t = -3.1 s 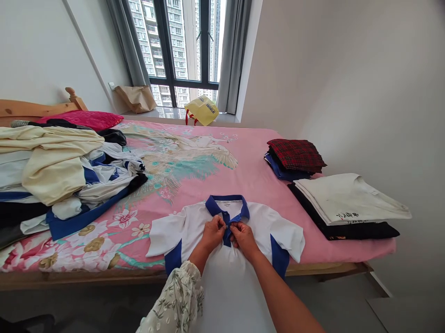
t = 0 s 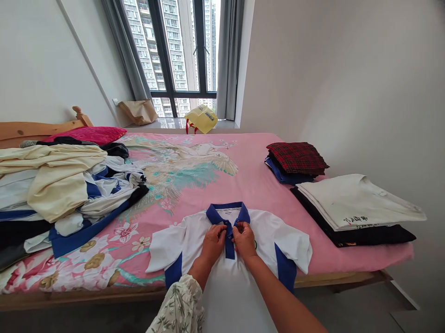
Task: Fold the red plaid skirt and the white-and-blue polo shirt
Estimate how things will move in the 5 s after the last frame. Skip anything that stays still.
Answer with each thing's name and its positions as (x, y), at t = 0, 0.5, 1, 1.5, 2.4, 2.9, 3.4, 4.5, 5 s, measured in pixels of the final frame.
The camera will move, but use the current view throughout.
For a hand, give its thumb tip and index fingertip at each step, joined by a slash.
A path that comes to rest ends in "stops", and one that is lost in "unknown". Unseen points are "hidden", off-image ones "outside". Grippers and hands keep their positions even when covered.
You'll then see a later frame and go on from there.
white-and-blue polo shirt: (229, 281) (231, 271) (230, 272) (230, 274) (230, 275) (230, 275) (229, 276) (231, 264) (232, 255)
left hand: (224, 230)/(228, 228) (227, 222)/(229, 222) (226, 223)/(224, 223) (226, 223)/(224, 224) (225, 224)/(223, 224) (226, 226)/(223, 224) (224, 223)/(222, 223) (210, 212)/(207, 213) (210, 200)/(211, 202)
right hand: (234, 225)/(232, 224) (232, 221)/(231, 227) (232, 223)/(233, 224) (232, 224)/(232, 224) (230, 222)/(232, 225) (228, 226)/(228, 227) (229, 224)/(231, 228) (248, 209)/(247, 210) (249, 200)/(248, 199)

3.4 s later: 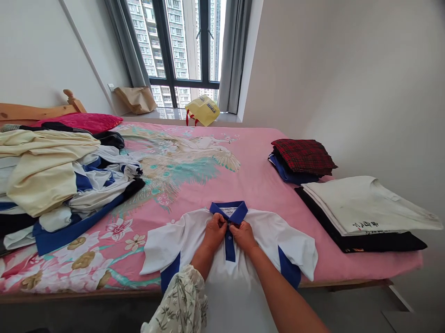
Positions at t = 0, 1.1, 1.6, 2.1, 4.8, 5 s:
white-and-blue polo shirt: (229, 281) (231, 267) (232, 257) (232, 264) outside outside
left hand: (225, 224)/(223, 224) (210, 211)/(207, 212) (211, 198)/(211, 200) (189, 215)/(183, 218) outside outside
right hand: (230, 225)/(232, 229) (251, 209)/(249, 209) (252, 199)/(250, 198) (258, 208)/(264, 212) (276, 240)/(270, 235) unknown

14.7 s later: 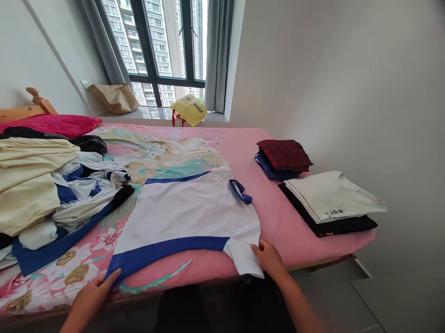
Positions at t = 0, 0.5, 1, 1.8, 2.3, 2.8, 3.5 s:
white-and-blue polo shirt: (189, 217) (198, 224) (201, 224) (224, 205) (243, 209) (239, 207) (235, 208)
right hand: (252, 244)/(255, 251) (262, 269)/(260, 270) (268, 240)/(269, 232) (259, 198)/(255, 193) (281, 207)/(278, 207) (281, 211)/(279, 215) (280, 213)/(277, 218)

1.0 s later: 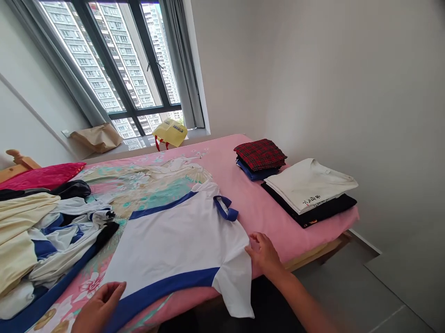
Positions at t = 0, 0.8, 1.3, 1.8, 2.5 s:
white-and-blue polo shirt: (179, 248) (206, 221) (224, 220) (221, 219) (221, 220)
right hand: (249, 247)/(250, 238) (237, 206)/(234, 201) (262, 209)/(261, 209) (263, 213)/(263, 217) (263, 215)/(263, 221)

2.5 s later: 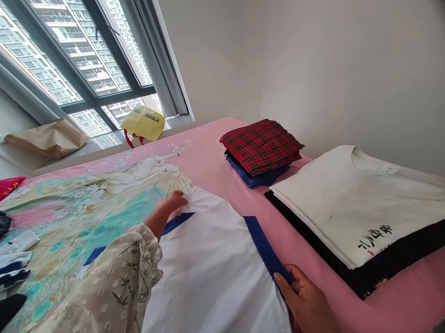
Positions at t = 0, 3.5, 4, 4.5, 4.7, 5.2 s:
white-and-blue polo shirt: (198, 282) outside outside outside outside outside
left hand: (188, 198)/(187, 196) outside unknown
right hand: (277, 274)/(276, 277) outside outside/(304, 330) (287, 317)/(290, 318) (288, 308)/(285, 296) (304, 300)/(299, 272)

